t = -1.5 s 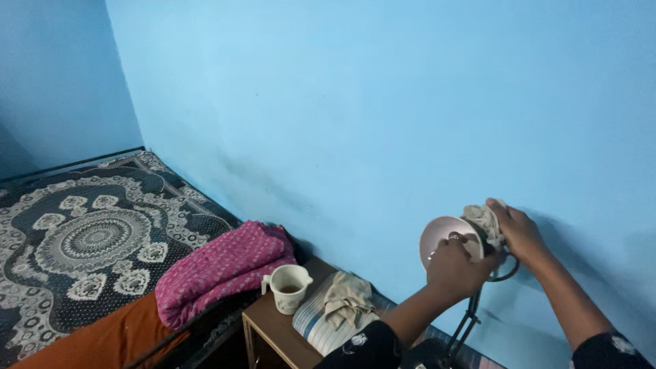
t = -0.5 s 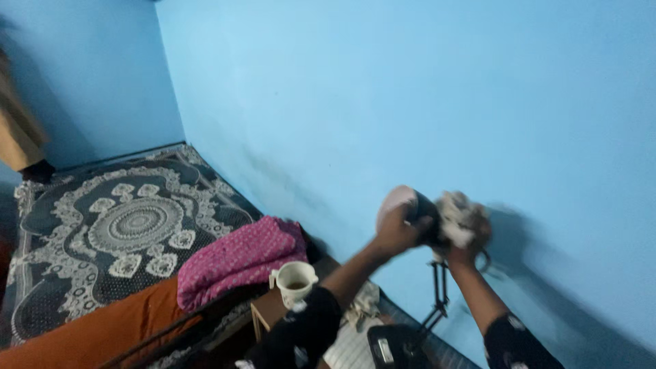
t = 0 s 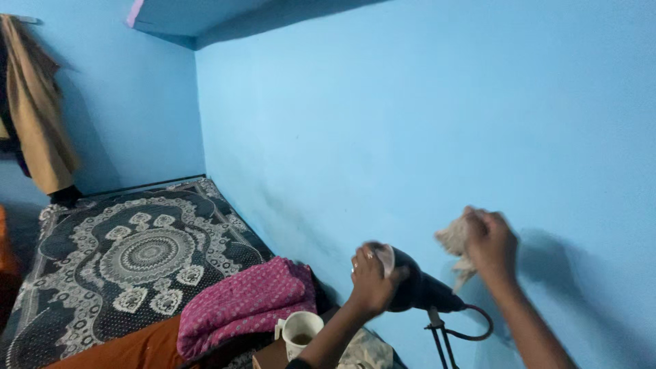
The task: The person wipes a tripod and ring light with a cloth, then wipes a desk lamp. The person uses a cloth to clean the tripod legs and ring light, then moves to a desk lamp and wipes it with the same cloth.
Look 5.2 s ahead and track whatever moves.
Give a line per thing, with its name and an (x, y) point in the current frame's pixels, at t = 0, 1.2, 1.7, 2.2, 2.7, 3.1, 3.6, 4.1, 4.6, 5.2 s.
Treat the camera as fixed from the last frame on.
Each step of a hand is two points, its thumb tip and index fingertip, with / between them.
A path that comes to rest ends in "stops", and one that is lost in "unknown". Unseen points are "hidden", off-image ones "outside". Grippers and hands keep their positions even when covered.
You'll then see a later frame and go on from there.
crumpled beige cleaning cloth: (456, 242) hidden (454, 269) (468, 295) (476, 282) (483, 270) (494, 253) (440, 255) (388, 256) (351, 277)
black adjustable desk lamp: (412, 285) (438, 296) (437, 289) (437, 281) (445, 289) (440, 290) (433, 274) (432, 280) (430, 306) (465, 326)
left hand: (404, 270)/(379, 247) (407, 258)/(404, 262) (407, 250)/(404, 258) (403, 245)/(400, 250) (407, 248)/(401, 254) (404, 250)/(398, 256) (401, 235)/(396, 240) (405, 239)/(394, 244) (366, 250)/(398, 246) (338, 275)/(339, 262)
right hand: (466, 215)/(470, 218) (422, 258)/(422, 269) (453, 269)/(453, 255) (490, 280)/(474, 269) (454, 287)/(430, 267) (434, 295)/(416, 280) (477, 252)/(481, 247) (463, 250)/(471, 249) (388, 254)/(404, 233) (402, 294)/(427, 248)

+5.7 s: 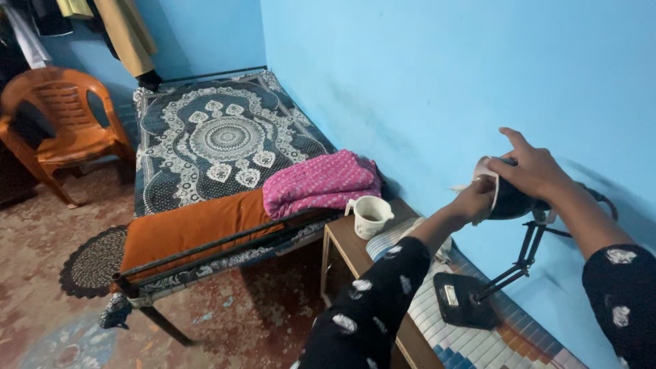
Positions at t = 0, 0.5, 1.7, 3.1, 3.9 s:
crumpled beige cleaning cloth: (479, 184) (471, 181) (482, 205) hidden (467, 182)
black adjustable desk lamp: (516, 193) (517, 193) (517, 191) (517, 189) (534, 199)
left hand: (500, 192)/(502, 196) (491, 212)/(495, 188) (489, 213)/(488, 213) (498, 181)/(511, 187) (454, 180)/(469, 171)
right hand: (490, 164)/(505, 129) (489, 166)/(502, 137) (491, 165)/(506, 140) (489, 164)/(497, 145) (549, 170)/(529, 159)

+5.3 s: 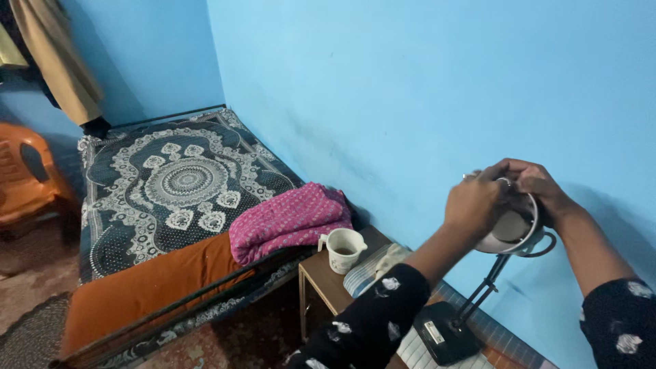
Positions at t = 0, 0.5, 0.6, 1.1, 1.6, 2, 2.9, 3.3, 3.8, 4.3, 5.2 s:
crumpled beige cleaning cloth: (504, 190) (500, 191) (505, 189) (484, 181) (489, 169) (467, 221) (449, 232) (504, 218) (478, 255) (446, 246) (455, 238)
black adjustable desk lamp: (509, 218) (505, 209) (506, 205) (496, 209) (466, 193) (426, 187) (425, 163) (434, 167) (437, 168) (435, 168) (439, 172)
left hand: (507, 204)/(505, 191) (508, 177)/(484, 169) (502, 173)/(475, 168) (483, 176)/(481, 160) (476, 222)/(428, 157) (421, 200)/(379, 162) (436, 171)/(380, 143) (438, 176)/(392, 143) (443, 174)/(397, 158) (441, 175)/(403, 163) (436, 192)/(384, 169)
right hand: (516, 182)/(491, 176) (504, 169)/(486, 167) (505, 171)/(482, 165) (491, 182)/(494, 166) (535, 134)/(525, 132) (464, 214)/(481, 200) (435, 214)/(437, 205) (507, 214)/(510, 204) (461, 272)/(472, 252) (450, 242)/(456, 233) (461, 236)/(453, 227)

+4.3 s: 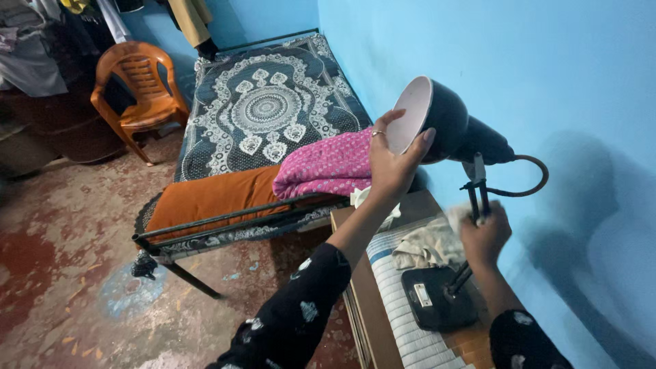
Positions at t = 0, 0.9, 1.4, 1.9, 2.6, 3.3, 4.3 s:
crumpled beige cleaning cloth: (461, 218) (459, 211) (457, 211) (475, 221) (421, 228) (484, 136) (512, 211)
black adjustable desk lamp: (443, 124) (452, 130) (472, 144) (448, 166) (428, 162) (406, 209) (442, 197)
left hand: (432, 133)/(403, 113) (427, 152)/(389, 117) (450, 198)/(464, 196) (472, 193)/(490, 196) (410, 193)/(406, 182) (467, 161)/(464, 129) (464, 159)/(448, 157)
right hand: (468, 216)/(479, 207) (463, 210)/(463, 199) (489, 200)/(483, 202) (493, 138)/(477, 152) (473, 138)/(460, 159) (506, 130)/(484, 113) (479, 221)/(506, 198)

